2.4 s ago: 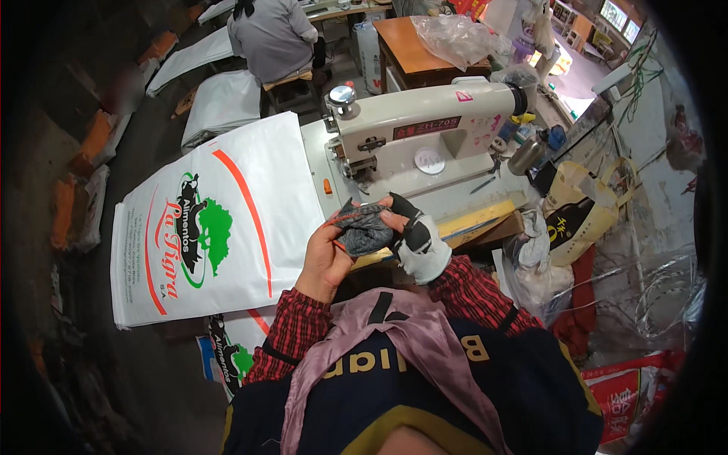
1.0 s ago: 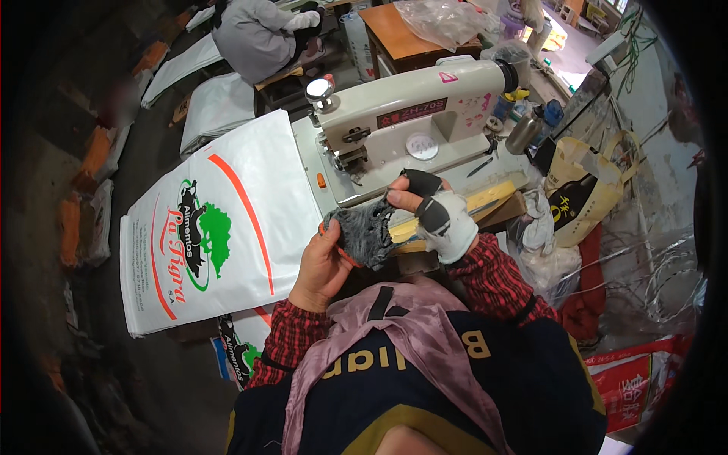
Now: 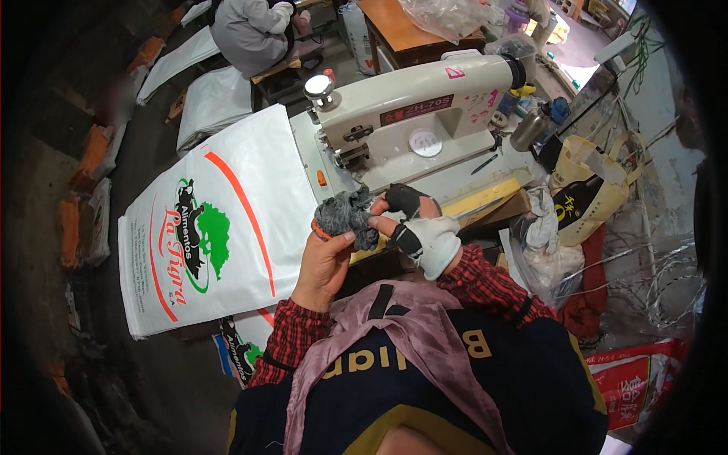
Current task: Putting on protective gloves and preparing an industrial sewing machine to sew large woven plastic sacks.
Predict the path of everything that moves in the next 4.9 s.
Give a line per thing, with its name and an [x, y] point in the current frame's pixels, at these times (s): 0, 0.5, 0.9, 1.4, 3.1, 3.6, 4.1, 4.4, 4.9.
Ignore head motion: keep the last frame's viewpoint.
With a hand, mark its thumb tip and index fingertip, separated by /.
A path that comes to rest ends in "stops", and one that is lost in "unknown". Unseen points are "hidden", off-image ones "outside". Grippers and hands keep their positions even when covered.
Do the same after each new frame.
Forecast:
left hand: [353, 234]/[348, 204] [337, 227]/[336, 200] [355, 224]/[350, 202] [355, 232]/[351, 210] [359, 234]/[360, 216] [351, 232]/[348, 212] [338, 225]/[337, 213] [334, 224]/[350, 218] [356, 235]/[362, 223]
right hand: [379, 223]/[379, 211] [383, 205]/[384, 206] [369, 218]/[377, 217] [380, 227]/[373, 220] [387, 234]/[381, 232] [377, 240]/[388, 244] [410, 202]/[411, 189] [360, 233]/[360, 224] unknown

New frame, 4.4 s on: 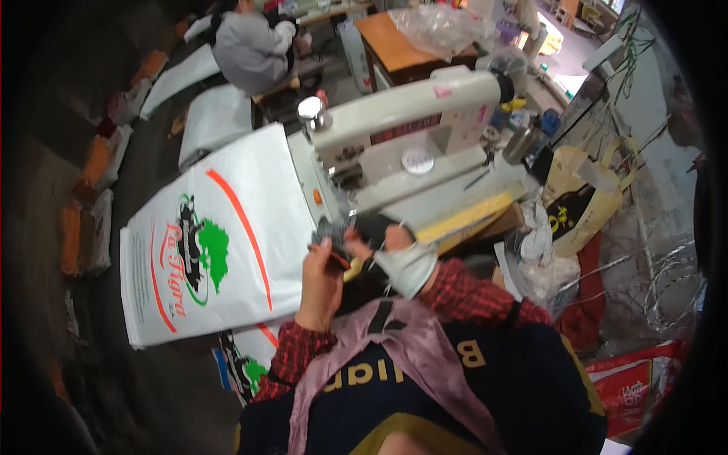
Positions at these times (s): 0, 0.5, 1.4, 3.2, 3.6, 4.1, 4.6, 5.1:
grey knit glove with orange cuff: [332, 237] [344, 235] [345, 230] [355, 230] [359, 227] [380, 214] [388, 210] [388, 216]
left hand: [327, 240]/[342, 235] [350, 252]/[356, 240] [339, 220]/[347, 219] [367, 216]/[358, 207] [378, 216]/[366, 203] [399, 207]/[390, 190] [404, 199]/[399, 187] [401, 197]/[404, 188]

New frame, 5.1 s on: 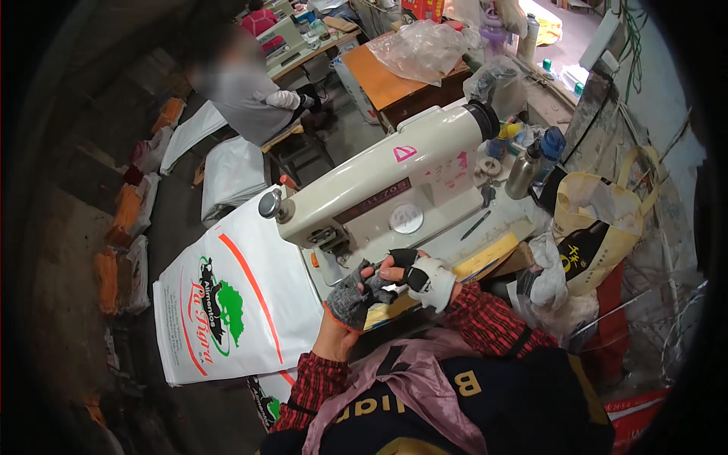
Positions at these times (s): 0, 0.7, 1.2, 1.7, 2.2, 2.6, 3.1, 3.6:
grey knit glove with orange cuff: [353, 300] [354, 307] [366, 327] [383, 358] [343, 330] [300, 309] [315, 308] [347, 354]
left hand: [359, 284]/[371, 267] [315, 276]/[379, 262] [327, 294]/[396, 294] [357, 345]/[442, 324] [324, 318]/[354, 279] [304, 274]/[300, 258] [296, 274]/[312, 255] [300, 316]/[372, 297]
right hand: [386, 275]/[386, 276] [400, 288]/[377, 290] [371, 297]/[357, 305] [326, 313]/[339, 286] [352, 346]/[343, 328] [325, 331]/[325, 313] [309, 350]/[308, 340] [364, 327]/[353, 324]

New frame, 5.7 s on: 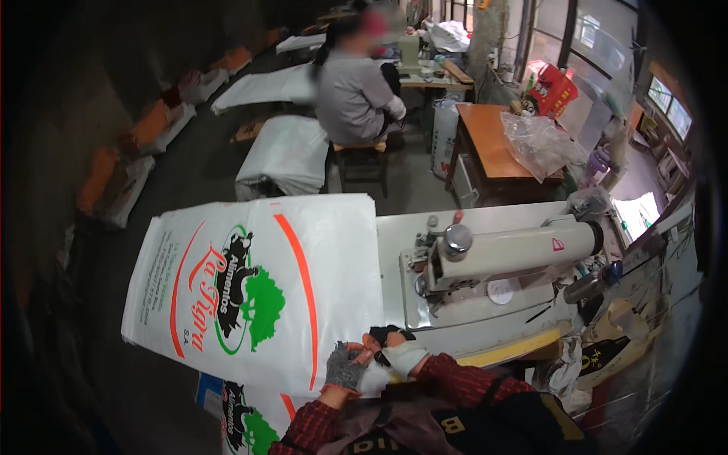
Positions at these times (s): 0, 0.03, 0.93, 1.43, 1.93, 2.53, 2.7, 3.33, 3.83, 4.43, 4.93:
orange rubber finger guard: [369, 347] [374, 345] [434, 345] [427, 349] [436, 341] [446, 330] [449, 326] [436, 325] [439, 340] hidden hidden
left hand: [369, 351]/[362, 351] [373, 351]/[366, 350] [430, 351]/[422, 348] [412, 346]/[407, 344] [426, 361]/[414, 353] [434, 338]/[426, 332] [446, 328]/[438, 317] [426, 324]/[432, 315] [434, 338]/[422, 328] [430, 347]/[415, 340] [431, 344]/[425, 346]
right hand: [367, 345]/[378, 345] [373, 345]/[383, 345] [439, 355]/[442, 354] [428, 362]/[431, 359] [433, 362]/[433, 355] [432, 344]/[431, 344] [450, 336]/[446, 332] [443, 341]/[441, 338] [445, 344]/[441, 340] [438, 345]/[437, 342] [436, 342]/[435, 340]

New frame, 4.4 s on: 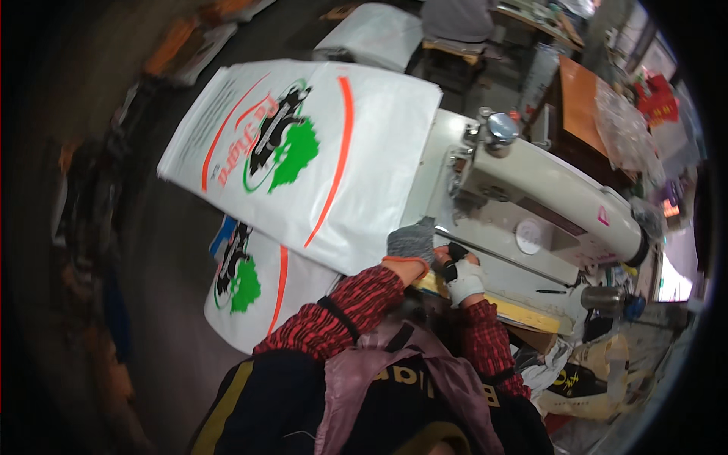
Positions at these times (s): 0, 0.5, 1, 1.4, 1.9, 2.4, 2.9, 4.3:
left hand: [435, 254]/[423, 240] [435, 248]/[429, 248] [432, 209]/[430, 222] [431, 225]/[429, 219] [411, 253]/[409, 231] [419, 263]/[420, 245] [423, 273]/[415, 262] [394, 280]/[394, 269]
right hand: [442, 254]/[444, 252] [440, 245]/[441, 244] [434, 238]/[433, 225] [429, 259]/[429, 248] [415, 261]/[424, 256] [421, 270]/[425, 264] [427, 284]/[426, 277] [436, 311]/[443, 303]

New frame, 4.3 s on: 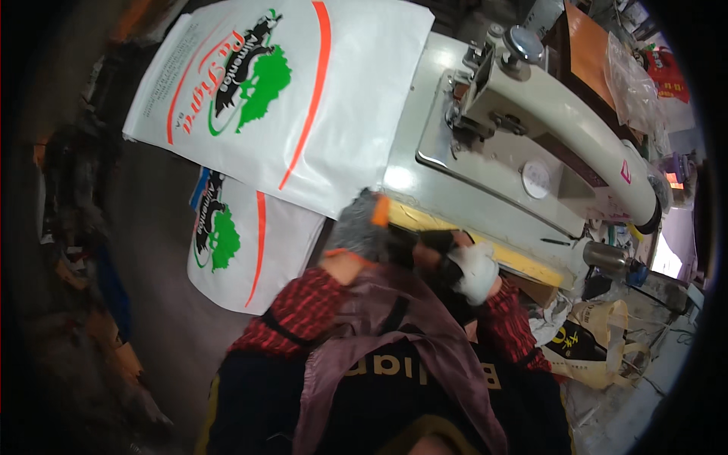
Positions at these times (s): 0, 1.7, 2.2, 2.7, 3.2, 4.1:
left hand: [384, 221]/[383, 207] [358, 349]/[359, 350] [373, 327]/[373, 329] [368, 312]/[367, 314] [314, 268]/[311, 269] [286, 302]/[281, 301]
right hand: [434, 259]/[442, 248] [420, 204]/[430, 183] [421, 226]/[422, 207] [423, 227]/[418, 221] [419, 224]/[421, 231] [426, 187]/[428, 187]

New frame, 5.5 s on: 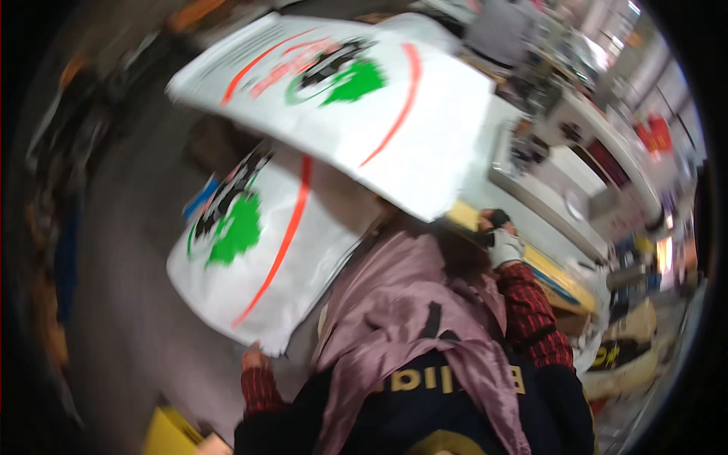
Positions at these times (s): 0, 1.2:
white printed woven sack: [353, 97] [367, 82]
left hand: [254, 336]/[252, 339] [409, 106]/[409, 111]
right hand: [491, 222]/[489, 219] [471, 207]/[469, 219]

